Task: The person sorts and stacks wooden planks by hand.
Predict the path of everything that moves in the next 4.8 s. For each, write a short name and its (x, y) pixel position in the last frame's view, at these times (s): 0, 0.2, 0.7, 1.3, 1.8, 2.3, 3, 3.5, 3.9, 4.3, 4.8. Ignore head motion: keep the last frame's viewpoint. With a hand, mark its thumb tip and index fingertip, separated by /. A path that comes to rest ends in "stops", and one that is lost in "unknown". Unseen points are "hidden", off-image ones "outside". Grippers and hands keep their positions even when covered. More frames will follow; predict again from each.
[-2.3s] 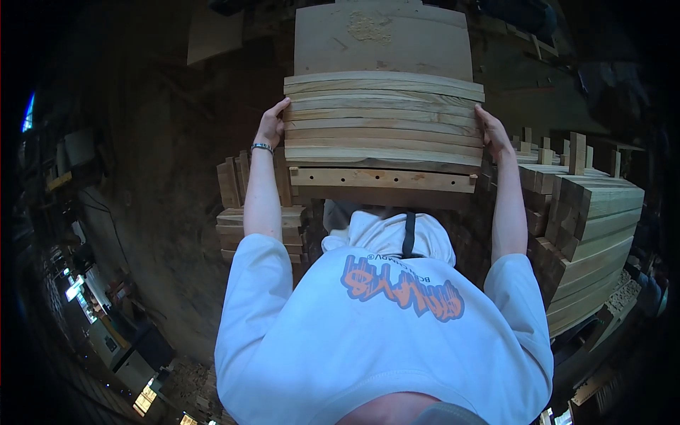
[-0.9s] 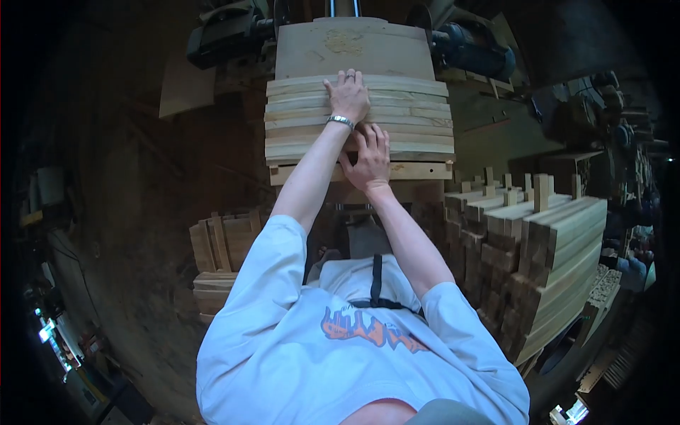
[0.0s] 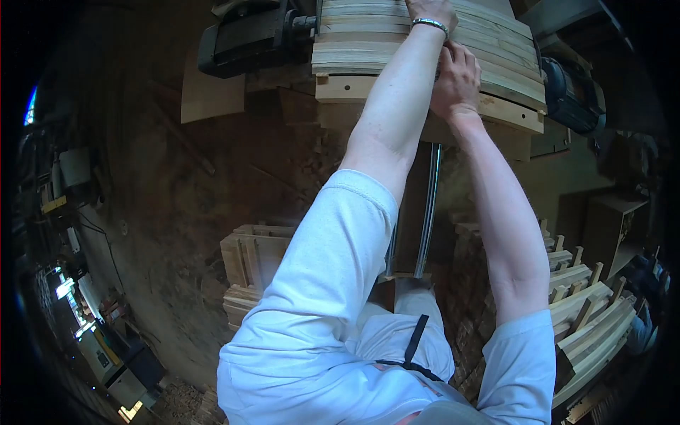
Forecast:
sliding wooden saw table: (425, 16) (424, 4) outside (436, 99) (421, 201) stops
bundle of wooden planks: (425, 13) (423, 2) outside (432, 135) (421, 225) (460, 295) outside outside (533, 401) stops
bundle of wooden planks: (425, 57) (424, 43) (423, 30) (424, 177) (410, 261) (410, 261) (420, 231) (417, 224) (408, 222) (419, 237) (433, 325)
left hand: (440, 4)/outside outside outside (449, 130)/(444, 106) (430, 263)/(444, 232) (424, 335)/(463, 280) (401, 299)/(439, 266) (393, 297)/(437, 270) (391, 292)/(435, 259) (404, 321)/(442, 287) (413, 415)/(442, 387)
right hand: (421, 71)/(437, 45) (417, 54)/(434, 27) (410, 35)/(434, 4) (399, 225)/(437, 188) (512, 233)/(520, 236) (437, 350)/(444, 314) outside outside (541, 419)/(539, 403) (533, 413)/(531, 399) (537, 419)/(536, 402)

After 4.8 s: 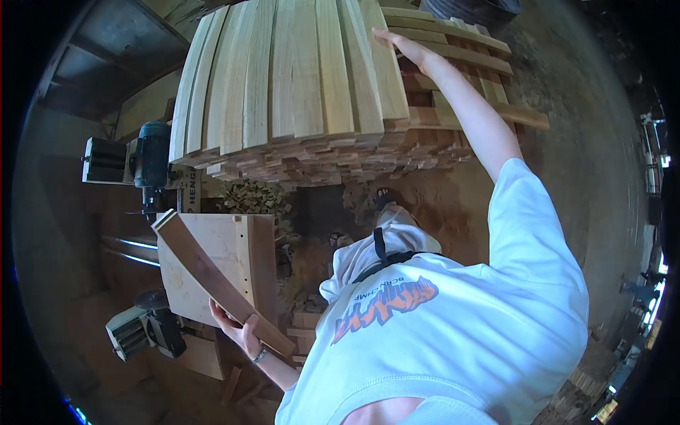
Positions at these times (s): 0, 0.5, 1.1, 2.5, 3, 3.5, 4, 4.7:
bundle of wooden planks: (221, 285) (226, 126) (405, 60) (418, 59) (420, 56) (404, 54) (392, 48) hidden
left hand: (253, 317)/(213, 298) (339, 235)/(287, 188) (455, 78)/(443, 54) (451, 123)/(414, 132) (447, 122)/(408, 143) (429, 114)/(388, 146) (394, 103)/(366, 146) (384, 314)/(381, 325)
right hand: (373, 35)/(377, 48) (384, 42)/(384, 46) (434, 31)/(418, 42) outside outside outside outside (256, 175)/(220, 172)

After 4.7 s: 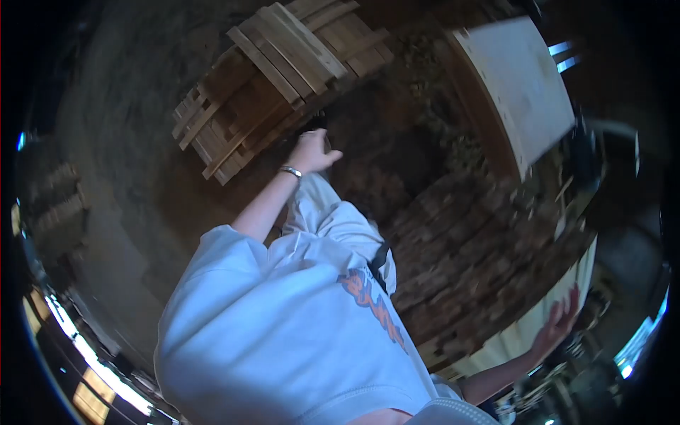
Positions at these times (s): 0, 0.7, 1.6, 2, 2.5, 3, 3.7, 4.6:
sliding wooden saw table: (510, 90) (510, 90) (510, 90) (510, 90) (510, 90) (510, 90) (510, 90) (539, 73)
bundle of wooden planks: hidden (270, 69) (445, 0) (523, 72) (514, 86) (516, 84) (509, 88) (519, 84)
bundle of wooden planks: hidden (298, 43) (519, 83) (527, 92) (499, 97) (499, 96) (498, 98) (503, 94)
left hand: (340, 155)/(325, 133) (265, 69)/(263, 74) (443, 4)/outside (525, 79)/(547, 73) (471, 19)/(467, 16) (488, 8)/(483, 14) (479, 21)/(469, 29) (466, 24)/(462, 34)
right hand: (557, 304)/(573, 289) (304, 39)/(313, 41) (511, 92)/(532, 76) (520, 103)/(537, 100) (533, 168)/(523, 165) (565, 167)/(554, 157) (541, 153)/(527, 158) (538, 160)/(525, 165)

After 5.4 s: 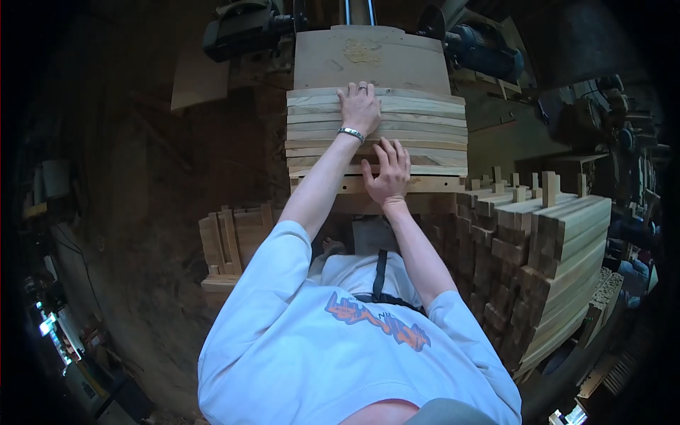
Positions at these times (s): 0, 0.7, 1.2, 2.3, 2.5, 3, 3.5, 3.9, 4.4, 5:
sliding wooden saw table: (372, 83) (363, 5) outside (366, 120) stops
bundle of wooden planks: (377, 109) (365, 17) (363, 0) (377, 139) (380, 141) (477, 243) (520, 400) (531, 355) (532, 359) (537, 351)
bundle of wooden planks: (377, 152) (363, 35) (362, 12) (380, 196) (380, 196) (380, 196) (393, 198) (396, 194) (395, 189) (395, 185)
left hand: (379, 101)/(369, 86) (367, 6)/(362, 0) outside (389, 158)/(388, 121) (382, 167)/(385, 121) (415, 232)/(434, 180) (376, 217)/(401, 170) (377, 218)/(398, 169) (374, 209)/(401, 163) (369, 207)/(399, 160)
right hand: (365, 160)/(376, 145) (359, 38)/(368, 30) (355, 15)/(366, 4) (450, 133)/(468, 139) (449, 131)/(465, 133) (464, 280)/(479, 237) (548, 403)/(546, 393) (552, 359)/(543, 349) (548, 357)/(543, 346) (557, 350)/(549, 339)

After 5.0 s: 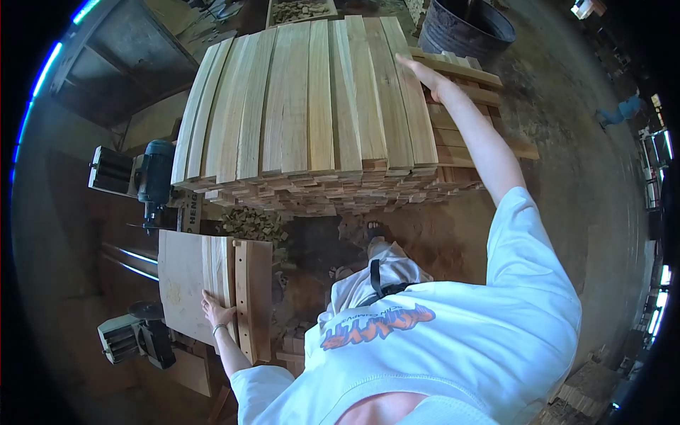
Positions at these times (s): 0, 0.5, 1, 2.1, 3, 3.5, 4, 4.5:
bundle of wooden planks: (412, 90) (416, 93) hidden (417, 103) (409, 108) (407, 102) (411, 116) hidden
bundle of wooden planks: (218, 292) (216, 293) (455, 130) (440, 103) (433, 99) (432, 96) (434, 114) hidden
left hand: (234, 312)/(200, 290) (232, 325)/(194, 303) (478, 192)/(421, 133) (446, 168)/(418, 176) (427, 143)/(397, 170) (423, 152)/(395, 181) (378, 153)/(360, 183) (360, 282)/(358, 272)
right hand: (391, 61)/(394, 71) (404, 69)/(395, 75) (481, 160)/(451, 121) (445, 61)/(423, 69) (401, 14)/(385, 25) (400, 7)/(383, 24) (340, 16)/(341, 22) (332, 15)/(333, 2)

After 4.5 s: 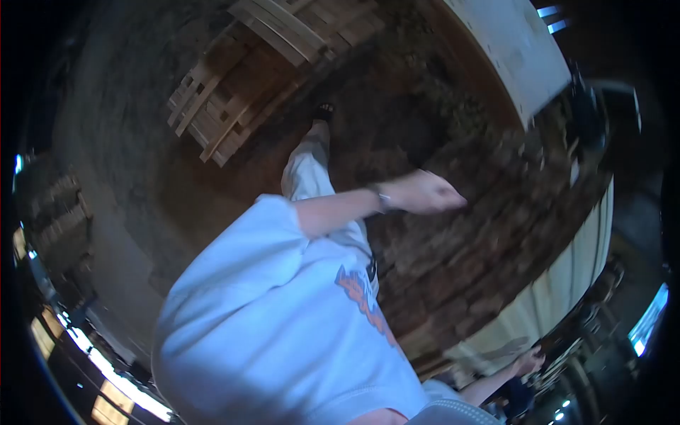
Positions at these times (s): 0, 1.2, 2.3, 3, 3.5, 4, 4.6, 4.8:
sliding wooden saw table: (505, 51) (505, 51) (505, 51) (505, 51) (505, 51) (505, 51) (505, 51) (512, 38)
bundle of wooden planks: hidden (243, 18) (505, 47) (504, 45) (508, 42) (500, 45) (503, 44) (507, 41)
bundle of wooden planks: hidden outside (474, 63) (486, 53) stops
left hand: (453, 202)/(446, 198) outside/(240, 3) (516, 22)/(522, 14) outside outside outside outside outside
right hand: (542, 345)/(543, 352) outside (547, 117)/(530, 118) (546, 118)/(526, 121) (566, 107)/(548, 101) (557, 101)/(542, 103) (541, 114)/(529, 112) (539, 113)/(526, 117)

